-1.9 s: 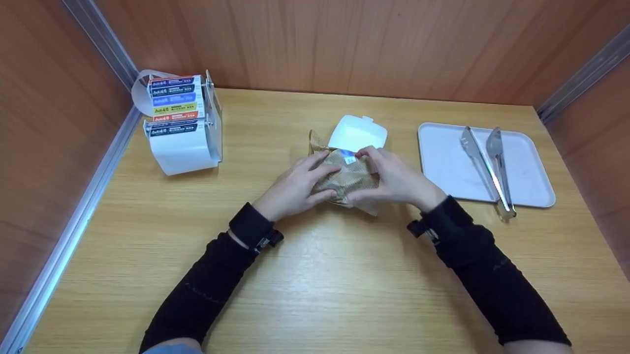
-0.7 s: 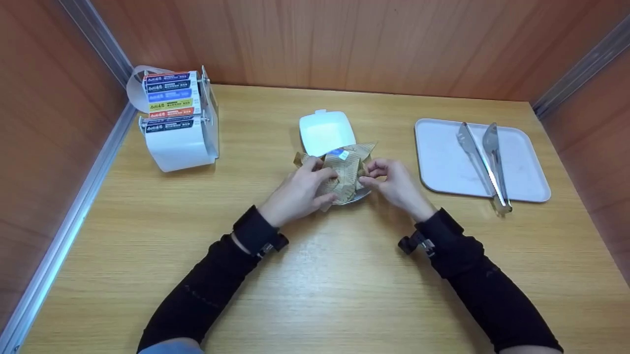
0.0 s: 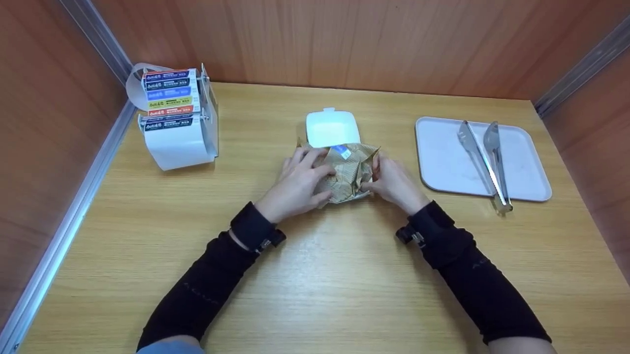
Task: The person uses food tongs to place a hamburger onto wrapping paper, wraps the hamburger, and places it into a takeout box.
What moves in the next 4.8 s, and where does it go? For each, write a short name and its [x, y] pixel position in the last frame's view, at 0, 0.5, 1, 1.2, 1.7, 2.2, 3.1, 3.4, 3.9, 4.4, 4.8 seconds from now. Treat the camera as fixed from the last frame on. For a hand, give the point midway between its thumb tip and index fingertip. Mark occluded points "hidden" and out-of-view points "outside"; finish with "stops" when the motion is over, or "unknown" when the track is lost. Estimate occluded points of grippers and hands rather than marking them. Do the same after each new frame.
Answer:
hamburger wrapped in brown paper: [345, 174] [343, 173] [343, 173] [343, 174] [342, 176] [341, 176] [330, 175] stops
left hand: [330, 184] [336, 184] [336, 185] [336, 184] [337, 187] [337, 187] [320, 194] [313, 204] [318, 193] stops
right hand: [362, 181] [359, 185] [365, 145] [363, 152] [358, 165] [352, 157] [336, 174] [337, 175] [337, 175] [330, 171] [330, 174]

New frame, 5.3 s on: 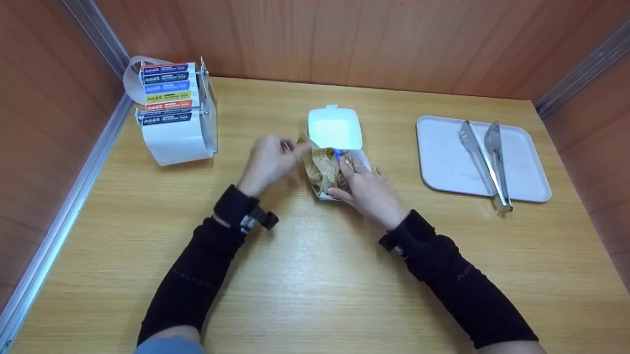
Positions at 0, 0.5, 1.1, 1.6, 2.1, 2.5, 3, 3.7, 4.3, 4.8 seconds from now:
hamburger wrapped in brown paper: [329, 172] [331, 174] [331, 174] [331, 173] [331, 174] [331, 174] [332, 175] [333, 176] [339, 179] [341, 181]
left hand: [303, 156] [311, 155] [305, 167] [311, 162] [309, 166] [310, 164] [314, 173] [315, 173] [323, 183] [326, 184]
right hand: [328, 175] [330, 175] [329, 175] [330, 175] [331, 175] [331, 175] [331, 175] [338, 169] [343, 175] [348, 173]

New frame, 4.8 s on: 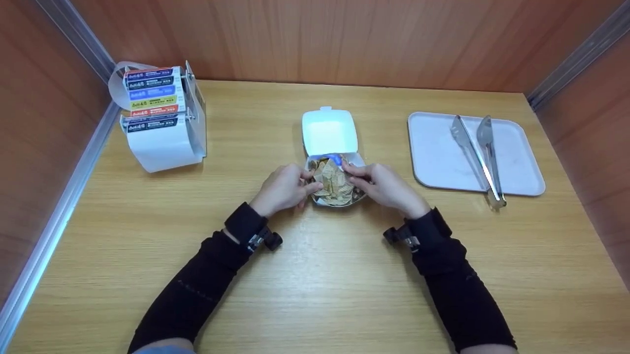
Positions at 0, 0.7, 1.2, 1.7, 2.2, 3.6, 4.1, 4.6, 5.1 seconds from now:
white and green clamshell takeout box: [332, 154] [339, 157] [339, 157] [339, 157] [339, 157] [343, 157] [342, 158] [338, 176] [339, 179]
left hand: [317, 185] [315, 175] [326, 183] [328, 190] [325, 182] [311, 175] [287, 140] [307, 151] [323, 192]
right hand: [339, 174] [344, 186] [348, 186] [349, 194] [357, 187] [363, 132] [368, 122] [351, 154] [351, 172]

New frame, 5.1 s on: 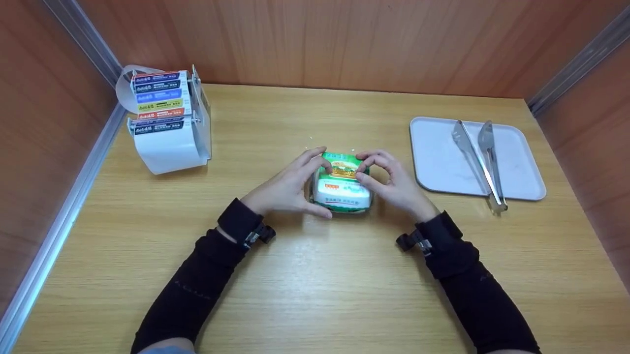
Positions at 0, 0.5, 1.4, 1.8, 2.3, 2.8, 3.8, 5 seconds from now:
white and green clamshell takeout box: [343, 182] [343, 182] [341, 183] [341, 183] [337, 173] [342, 162] [351, 171] [346, 175]
left hand: [326, 194] [327, 193] [326, 193] [326, 192] [321, 179] [323, 165] [333, 175] [329, 174]
right hand: [354, 176] [376, 178] [367, 205] [366, 205] [361, 175] [353, 168] [353, 173] [347, 176]

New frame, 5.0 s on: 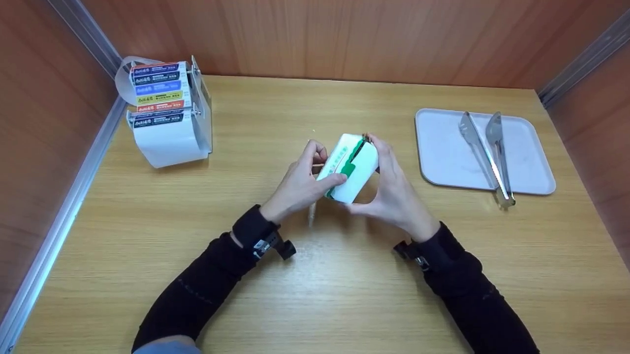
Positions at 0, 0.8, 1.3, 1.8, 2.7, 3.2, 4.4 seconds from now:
white and green clamshell takeout box: [348, 169] [351, 169] [352, 166] [350, 169] [364, 161] [354, 153] [361, 137]
left hand: [331, 168] [335, 171] [335, 162] [336, 165] [342, 164] [332, 155] [318, 140]
right hand: [350, 170] [339, 177] [341, 175] [369, 149] [370, 164] [389, 141] [389, 138]

